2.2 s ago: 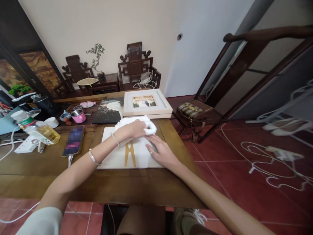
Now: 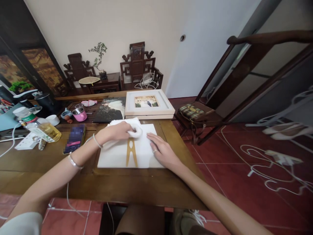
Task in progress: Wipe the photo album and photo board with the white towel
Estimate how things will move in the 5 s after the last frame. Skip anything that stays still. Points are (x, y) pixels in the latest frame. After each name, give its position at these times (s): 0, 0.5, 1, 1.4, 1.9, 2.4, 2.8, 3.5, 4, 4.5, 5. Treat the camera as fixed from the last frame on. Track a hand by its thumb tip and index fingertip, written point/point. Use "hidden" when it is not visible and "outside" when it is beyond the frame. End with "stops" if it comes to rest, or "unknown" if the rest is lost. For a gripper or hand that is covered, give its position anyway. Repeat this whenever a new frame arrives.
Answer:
white towel: (126, 127) (107, 137) (109, 136) (106, 169) (113, 134) (121, 144) (128, 157) (131, 151) (140, 163) (126, 144) (140, 124)
left hand: (127, 134)/(128, 139) (102, 143)/(108, 149) (110, 152)/(121, 149) (98, 189)/(116, 196) (115, 149)/(126, 147) (122, 160)/(137, 158) (130, 179)/(142, 176) (141, 175)/(145, 169) (151, 187)/(153, 185) (130, 154)/(133, 160) (146, 129)/(147, 134)
right hand: (151, 143)/(144, 137) (151, 144)/(143, 137) (150, 144)/(144, 137) (151, 144)/(144, 137) (151, 144)/(144, 137) (151, 144)/(144, 137) (151, 144)/(144, 137) (151, 143)/(144, 137) (155, 137)/(148, 134) (149, 145)/(144, 139) (149, 145)/(144, 139)

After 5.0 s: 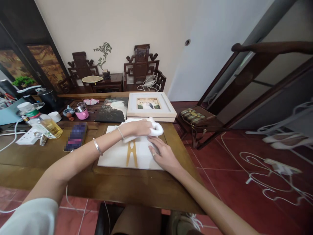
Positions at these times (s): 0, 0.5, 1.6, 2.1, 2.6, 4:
white towel: (142, 125) hidden (124, 128) (114, 166) (108, 136) (110, 129)

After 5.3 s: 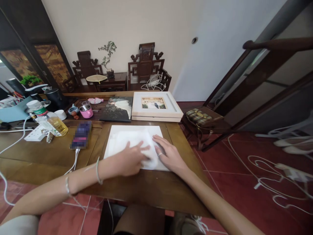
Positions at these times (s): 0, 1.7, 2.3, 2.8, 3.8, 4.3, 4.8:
white towel: (134, 145) (134, 143) (131, 128) (132, 146) (122, 128) (111, 164) (114, 133)
left hand: (135, 162)/(147, 162) (136, 156)/(139, 161) (142, 136)/(144, 137) (140, 164)/(145, 163) (126, 137)/(136, 138) (103, 185)/(118, 195) (113, 146)/(124, 146)

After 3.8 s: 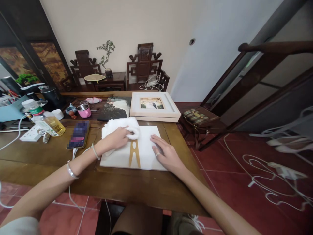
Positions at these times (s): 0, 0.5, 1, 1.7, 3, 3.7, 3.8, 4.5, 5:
white towel: (120, 129) (109, 165) (112, 133) (111, 130) (134, 153) (130, 154) (132, 145) (132, 137) (132, 132)
left hand: (125, 137)/(134, 138) (100, 186)/(116, 195) (112, 147)/(122, 146) (112, 132)/(116, 135) (137, 175)/(140, 177) (130, 175)/(140, 174) (134, 166)/(143, 165) unknown
right hand: (153, 147)/(148, 140) (153, 146)/(148, 139) (153, 146)/(149, 139) (153, 147)/(148, 140) (154, 147)/(147, 139) (154, 145)/(148, 139) (158, 140)/(151, 136) (154, 143)/(148, 138) (153, 147)/(148, 139)

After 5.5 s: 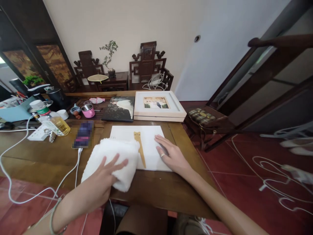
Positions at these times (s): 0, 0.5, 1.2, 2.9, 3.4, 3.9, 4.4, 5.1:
white towel: (112, 162) (103, 153) (104, 152) (105, 184) stops
white photo board with couple portrait and gold stand: (139, 146) (139, 146) (146, 151) (146, 123) (90, 150) (95, 154) (104, 126) (118, 113)
dark wedding photo board: (119, 108) (119, 108) (119, 108) (119, 108) (119, 108) (116, 109) (108, 104) (113, 97)
left hand: (102, 184)/(118, 188) (104, 169)/(104, 177) (103, 167)/(103, 174) (115, 203)/(114, 140) (80, 167)/(87, 156) (86, 166)/(93, 154) (97, 129)/(99, 125) (113, 114)/(115, 115)
right hand: (157, 147)/(153, 140) (130, 180)/(128, 153) (139, 173)/(131, 162) (158, 98)/(145, 105) (126, 125)/(125, 126) (123, 120)/(118, 116) (119, 105)/(114, 103) (123, 102)/(116, 99)

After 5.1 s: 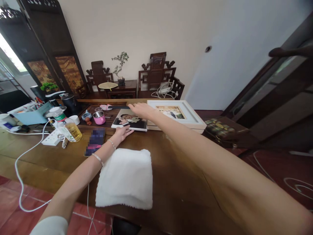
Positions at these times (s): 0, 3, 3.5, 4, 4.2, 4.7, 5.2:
white towel: (126, 178) (123, 174) (123, 145) (126, 149) (126, 151) (111, 131) (124, 147)
white photo board with couple portrait and gold stand: (131, 121) (138, 118) stops
dark wedding photo board: (128, 104) hidden (195, 177) (169, 167) (168, 168) stops
left hand: (126, 121)/(127, 122) (135, 205)/(141, 176) (118, 161)/(122, 146) (130, 162)/(138, 158) (133, 164)/(139, 165) (113, 133)/(107, 132) (126, 158)/(127, 164)

